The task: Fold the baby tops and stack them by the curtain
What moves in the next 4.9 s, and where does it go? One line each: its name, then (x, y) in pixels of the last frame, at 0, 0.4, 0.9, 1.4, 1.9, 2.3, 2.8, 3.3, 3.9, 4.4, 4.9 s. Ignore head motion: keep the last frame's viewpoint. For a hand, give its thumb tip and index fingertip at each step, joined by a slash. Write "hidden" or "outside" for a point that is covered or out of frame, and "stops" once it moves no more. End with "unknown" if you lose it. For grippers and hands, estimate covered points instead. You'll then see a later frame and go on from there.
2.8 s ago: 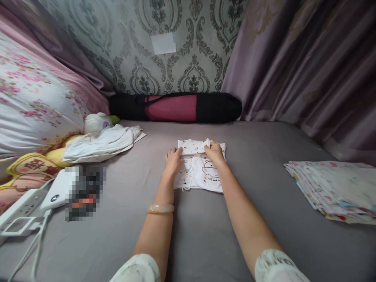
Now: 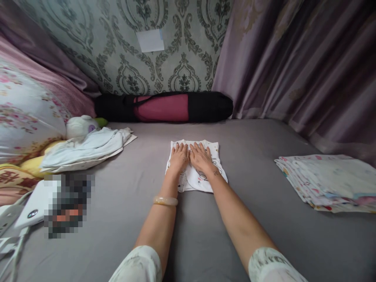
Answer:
left hand: (189, 151)/(186, 144) (189, 150)/(184, 144) (186, 148)/(179, 143) (186, 149)/(178, 145) (193, 169)/(191, 158) (191, 178)/(190, 165) unknown
right hand: (192, 152)/(191, 145) (194, 151)/(194, 145) (198, 149)/(203, 142) (201, 148)/(212, 144) (195, 172)/(194, 161) (197, 176)/(194, 164) unknown

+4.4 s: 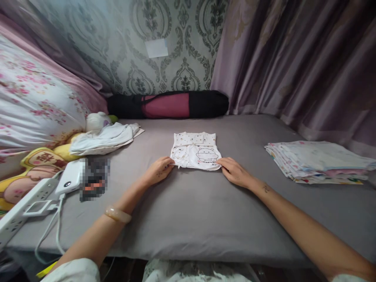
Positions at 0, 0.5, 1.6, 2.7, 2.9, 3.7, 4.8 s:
white patterned baby top: (196, 151) (196, 146) (195, 140) stops
left hand: (173, 165)/(176, 166) (175, 153)/(176, 154) (178, 134)/(179, 133) (177, 133)/(176, 134) (176, 134)/(174, 134) (192, 139)/(191, 134) (188, 138)/(183, 134)
right hand: (223, 168)/(213, 164) (220, 153)/(214, 152) (214, 134)/(210, 131) (213, 134)/(215, 134) (214, 133)/(215, 134) (194, 140)/(192, 134) (200, 139)/(202, 134)

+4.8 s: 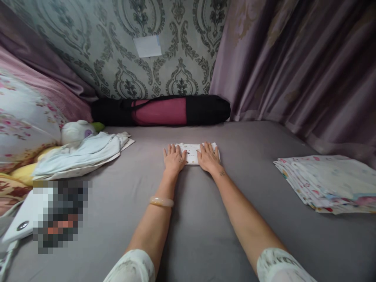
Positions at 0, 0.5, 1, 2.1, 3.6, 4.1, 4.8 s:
right hand: (198, 152)/(200, 145) (205, 150)/(211, 144) (204, 148)/(208, 141) (189, 153)/(190, 145) (165, 154)/(168, 146) (188, 151)/(188, 143) (193, 152)/(193, 146)

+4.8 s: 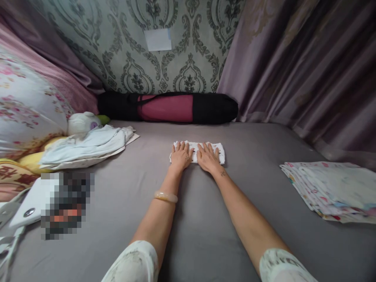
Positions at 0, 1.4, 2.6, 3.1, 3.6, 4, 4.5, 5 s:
white patterned baby top: (197, 153) (199, 152) (198, 151) (202, 152) (205, 181) (199, 193) stops
left hand: (193, 149)/(188, 144) (182, 145)/(181, 145) unknown
right hand: (199, 151)/(199, 144) (214, 146)/(214, 148) (218, 147)/(216, 142) (228, 147)/(223, 146) (235, 177)/(226, 177) (235, 196)/(223, 196) (197, 181)/(195, 166) (196, 180)/(195, 167)

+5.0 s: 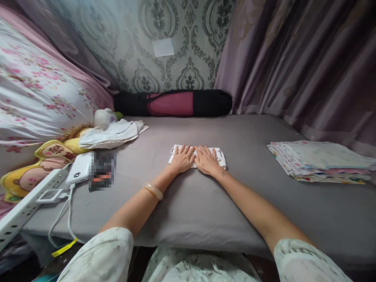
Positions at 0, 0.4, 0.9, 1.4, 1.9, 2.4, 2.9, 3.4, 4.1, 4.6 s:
left hand: (195, 156)/(194, 148) (195, 156)/(188, 147) (191, 152)/(186, 144) (186, 155)/(182, 147) (196, 158)/(193, 148) (181, 145)/(181, 140) (174, 143)/(175, 140) (166, 141)/(171, 140) (173, 144)/(176, 141) (186, 153)/(188, 149)
right hand: (197, 156)/(196, 147) (198, 156)/(204, 148) (203, 153)/(207, 145) (207, 155)/(212, 148) (200, 157)/(201, 148) (190, 154)/(192, 146) (183, 152)/(185, 146) (177, 152)/(180, 145) (177, 151)/(179, 143) (190, 153)/(190, 145)

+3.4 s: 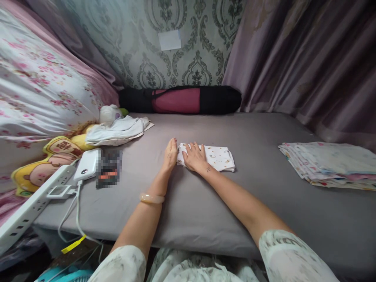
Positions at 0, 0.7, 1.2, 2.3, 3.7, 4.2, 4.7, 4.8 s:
white patterned baby top: (205, 157) (205, 157) (205, 157) (205, 157) (209, 157) (274, 148) (339, 150) (356, 151)
left hand: (173, 140)/(177, 138) (180, 143)/(182, 139) (193, 153)/(195, 148) (199, 156)/(198, 147) unknown
right hand: (183, 151)/(186, 144) (184, 150)/(185, 142) (197, 153)/(197, 144) (211, 153)/(212, 147) (226, 159)/(229, 160) (297, 149)/(300, 150) outside outside

